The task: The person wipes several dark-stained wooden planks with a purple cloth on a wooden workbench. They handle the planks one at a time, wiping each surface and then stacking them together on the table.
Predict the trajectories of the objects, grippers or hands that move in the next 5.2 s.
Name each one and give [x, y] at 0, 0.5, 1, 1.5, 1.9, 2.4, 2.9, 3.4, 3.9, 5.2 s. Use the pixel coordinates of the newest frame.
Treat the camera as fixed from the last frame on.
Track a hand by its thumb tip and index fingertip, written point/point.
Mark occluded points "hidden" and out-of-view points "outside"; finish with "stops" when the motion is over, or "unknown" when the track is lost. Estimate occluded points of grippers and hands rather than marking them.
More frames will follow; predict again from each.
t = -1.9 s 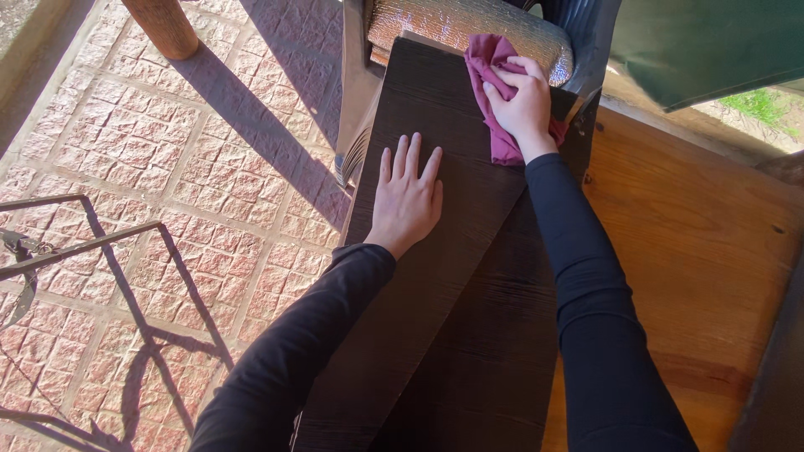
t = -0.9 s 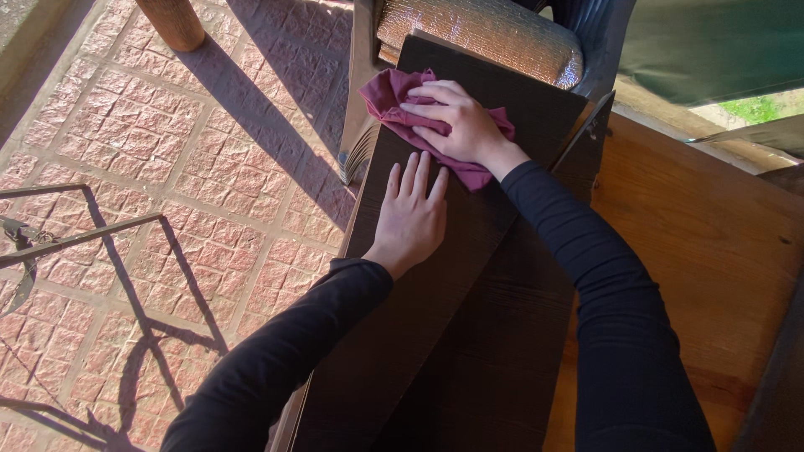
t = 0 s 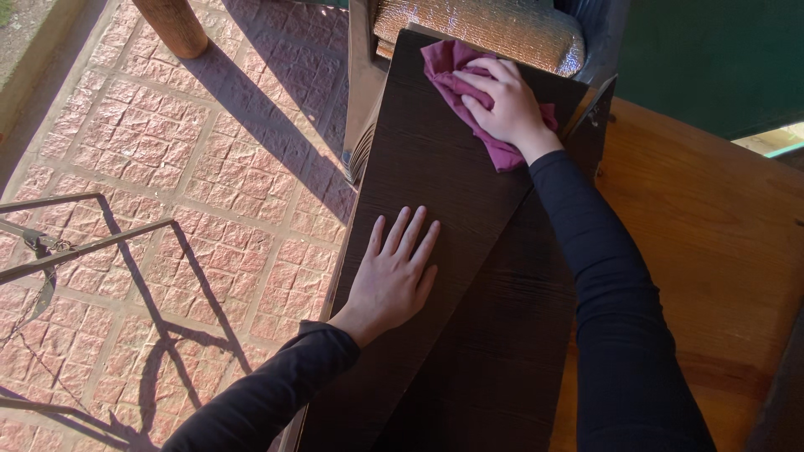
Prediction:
purple cloth: [480, 100] [452, 172] [491, 139] [497, 142] [448, 206] [413, 194] [432, 169] [435, 204] [394, 277] [386, 324]
left hand: [434, 269]/[439, 225] [434, 269]/[438, 226] [434, 268]/[439, 226] [434, 268]/[437, 228] [444, 278]/[435, 235] [419, 314]/[427, 274] [420, 312]/[427, 274] [398, 389]/[409, 350] [397, 385]/[408, 346] [362, 442]/[377, 413]
right hand: [464, 99]/[457, 74] [437, 175]/[425, 154] [476, 137]/[468, 112] [483, 138]/[475, 112] [435, 206]/[420, 184] [398, 195]/[383, 173] [416, 169]/[404, 147] [421, 202]/[409, 179] [380, 281]/[362, 263] [370, 328]/[350, 309]

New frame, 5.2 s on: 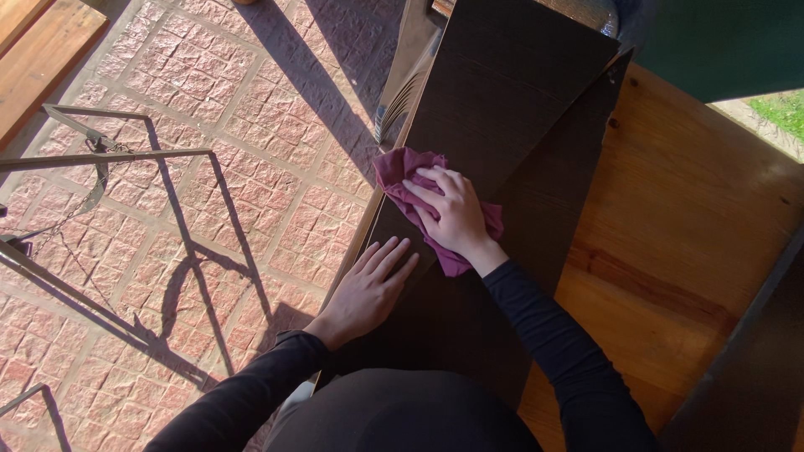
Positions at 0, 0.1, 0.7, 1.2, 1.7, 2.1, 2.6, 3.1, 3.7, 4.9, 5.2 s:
purple cloth: [430, 203] [421, 219] [411, 237] [424, 225] [386, 289] [388, 371] [392, 365] [412, 395] [705, 450] outside outside
left hand: [402, 284]/[419, 258] [403, 285]/[420, 259] [402, 286]/[412, 271] [368, 318]/[382, 308] [374, 322]/[386, 320] [373, 309]/[378, 293] [368, 306]/[373, 281] [403, 292]/[409, 276] [616, 395]/[614, 364] [691, 432]/[706, 404] outside
right hand: [415, 207]/[404, 185] [406, 223]/[394, 203] [401, 233]/[388, 211] [415, 214]/[406, 191] [385, 283]/[371, 260] [345, 356]/[332, 339] [347, 353]/[341, 337] [414, 389]/[399, 370] [683, 412]/[692, 397] outside outside

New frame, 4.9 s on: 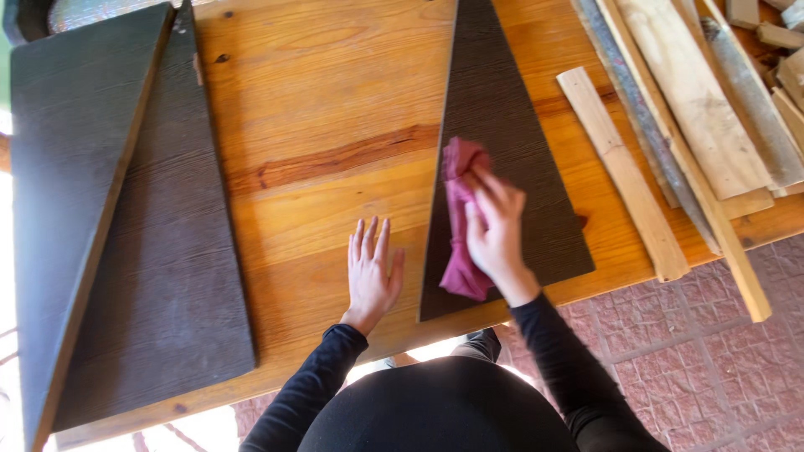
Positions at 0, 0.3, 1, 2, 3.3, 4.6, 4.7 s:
purple cloth: [465, 218] [589, 171] [598, 171] [624, 164] stops
dark triangular plank: [69, 176] [69, 176] [69, 176] [69, 176] [69, 176] [88, 181] [88, 182]
left hand: [401, 252]/[388, 221] [530, 217]/[518, 185] [565, 203]/[556, 174] [479, 245]/[466, 215] [72, 211]/[29, 184] [44, 176]/[18, 179] [37, 179]/[6, 177]
right hand: [470, 201]/[466, 177] [612, 150]/[609, 123] [610, 150]/[609, 128] [485, 245]/[479, 215] [109, 205]/[99, 170] [107, 139]/[152, 130] [117, 145]/[155, 132]

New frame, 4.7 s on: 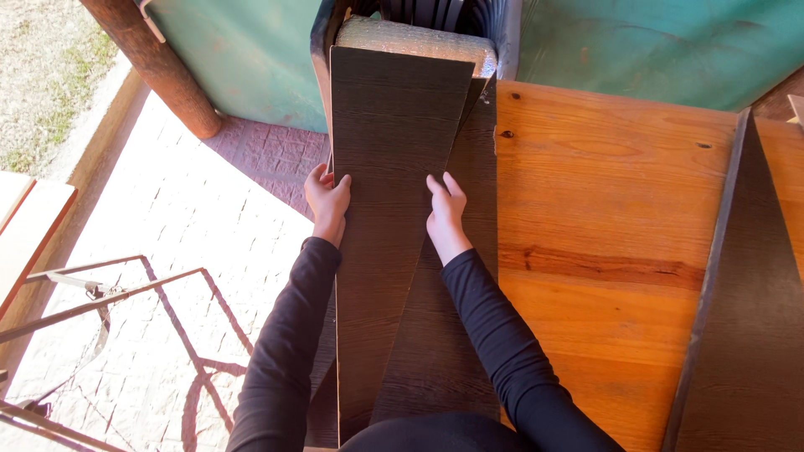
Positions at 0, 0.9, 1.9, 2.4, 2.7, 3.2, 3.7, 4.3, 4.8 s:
dark triangular plank: [384, 195] [569, 204] [625, 229] [645, 216] [662, 202] [643, 203] [640, 203] [663, 210] [663, 210]
left hand: [349, 177]/[321, 165] [541, 191]/[519, 171] [616, 208]/[594, 191] [621, 195]/[600, 181] [625, 191]/[610, 175] [619, 193]/[605, 178] [615, 195]/[606, 182] [704, 251]/[709, 225] [714, 326]/[711, 299]
right hand: [428, 175]/[448, 172] [607, 199]/[627, 183] [664, 219]/[680, 211] [703, 207]/[712, 205] [732, 213]/[735, 205] [745, 224]/[774, 215] [744, 235]/[780, 225] [734, 271]/[750, 249] [709, 331]/[718, 297]

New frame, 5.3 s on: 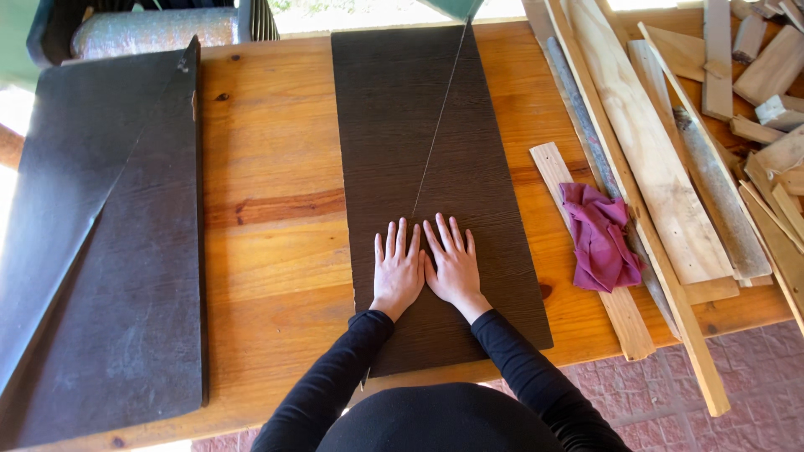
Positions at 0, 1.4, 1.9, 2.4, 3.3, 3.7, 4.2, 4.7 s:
purple cloth: [601, 239] [589, 237] [591, 221] [471, 253] [430, 232] [218, 234] [177, 215] [197, 173]
left hand: [423, 253]/[419, 226] [528, 233]/[530, 209] [523, 234]/[522, 210] [420, 257]/[416, 227] [371, 241]/[352, 213] [150, 257]/[132, 220] [133, 240]/[124, 208] [160, 211]/[153, 183]
right hand: [426, 257]/[422, 223] [582, 227]/[590, 205] [600, 210]/[604, 186] [466, 244]/[460, 220] [424, 218]/[415, 197] [198, 221]/[183, 197] [153, 205]/[135, 182] [170, 163]/[162, 147]

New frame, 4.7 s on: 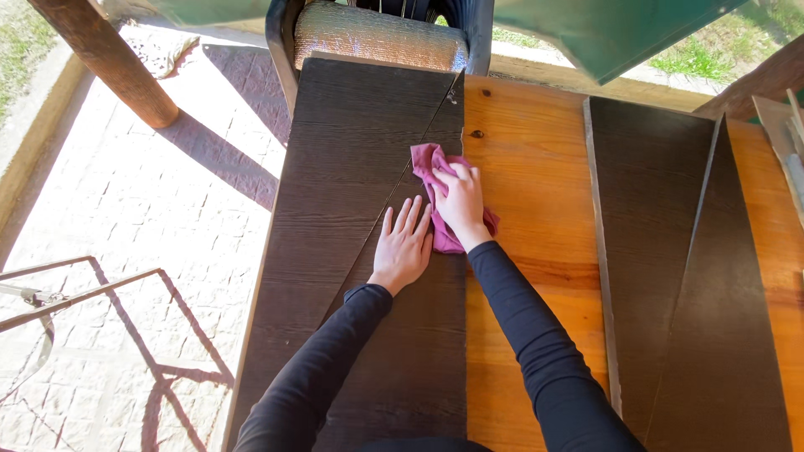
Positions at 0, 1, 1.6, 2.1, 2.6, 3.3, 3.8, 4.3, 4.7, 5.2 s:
purple cloth: [443, 198] [450, 106] [423, 185] [434, 141] [418, 199] [407, 239] [423, 217] [401, 289] [413, 282] [416, 298]
left hand: [430, 238]/[432, 208] [435, 211]/[432, 179] [428, 250]/[425, 219] [426, 259]/[427, 225] [427, 269]/[428, 236] [414, 322]/[413, 284] [406, 381]/[406, 340] [401, 377]/[406, 341] [380, 390]/[388, 356] [368, 417]/[378, 381]
right hand: [432, 185]/[432, 168] [437, 90]/[437, 80] [406, 190]/[398, 170] [424, 136]/[416, 121] [408, 199]/[392, 183] [396, 241]/[379, 225] [411, 214]/[402, 199] [392, 291]/[375, 276] [402, 281]/[388, 263] [405, 296]/[392, 278]

